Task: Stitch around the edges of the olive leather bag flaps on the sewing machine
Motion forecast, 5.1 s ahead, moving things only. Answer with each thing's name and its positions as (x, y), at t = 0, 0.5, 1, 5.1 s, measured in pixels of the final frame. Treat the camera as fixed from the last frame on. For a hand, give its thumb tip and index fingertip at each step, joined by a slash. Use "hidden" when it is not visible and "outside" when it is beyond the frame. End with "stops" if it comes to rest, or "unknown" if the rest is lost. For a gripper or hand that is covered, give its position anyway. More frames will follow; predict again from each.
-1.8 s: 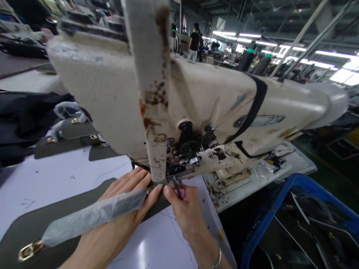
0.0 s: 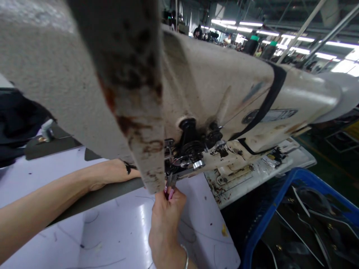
olive leather flap with wrapped handle: (101, 196) (97, 204) (117, 225) (119, 191)
pink thread snips: (170, 189) (166, 193) (169, 192) outside
right hand: (160, 177)/(149, 193) (158, 175)/(144, 191) (157, 176)/(151, 192) outside

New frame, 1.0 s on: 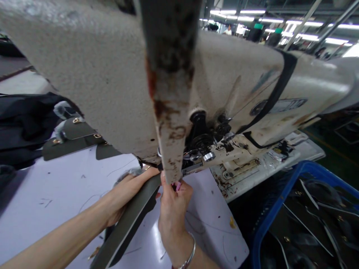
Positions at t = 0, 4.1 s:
olive leather flap with wrapped handle: (132, 217) (132, 186)
pink thread snips: (177, 186) outside
left hand: (160, 169)/(162, 186) outside
right hand: (166, 172)/(161, 186) outside

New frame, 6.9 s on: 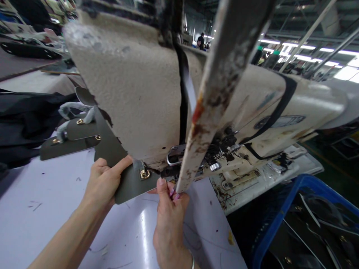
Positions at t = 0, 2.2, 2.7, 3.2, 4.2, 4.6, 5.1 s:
olive leather flap with wrapped handle: (109, 146) (109, 146) (133, 170) (113, 163) (97, 118) (90, 129) (90, 129)
olive leather flap with wrapped handle: (132, 179) (132, 210) (81, 252) (81, 252) (81, 252) (81, 252) (136, 220)
pink thread snips: (173, 193) (192, 191) (145, 213) (146, 186) (145, 221) (202, 198) (198, 195)
right hand: (163, 178)/(158, 195) (176, 184)/(188, 202) (154, 190)/(132, 202) (154, 169)/(140, 171) (130, 223)/(126, 227) (189, 193)/(184, 196) (179, 197)/(174, 194)

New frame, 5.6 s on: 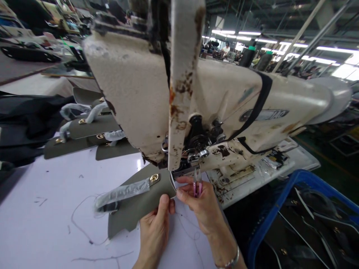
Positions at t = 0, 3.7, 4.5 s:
olive leather flap with wrapped handle: (140, 200) (113, 183) (138, 207)
pink thread snips: (197, 185) (175, 186) (178, 186)
right hand: (176, 191)/(178, 181) (161, 170)/(151, 179) (164, 173)/(159, 184)

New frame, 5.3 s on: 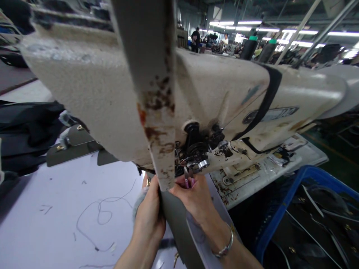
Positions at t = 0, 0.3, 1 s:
olive leather flap with wrapped handle: (175, 224) (179, 229) (178, 233)
pink thread snips: (189, 181) (188, 188) (191, 192)
left hand: (165, 174)/(163, 171) (169, 186)/(173, 182) unknown
right hand: (170, 186)/(172, 191) (169, 194)/(172, 197) (169, 198)/(173, 197)

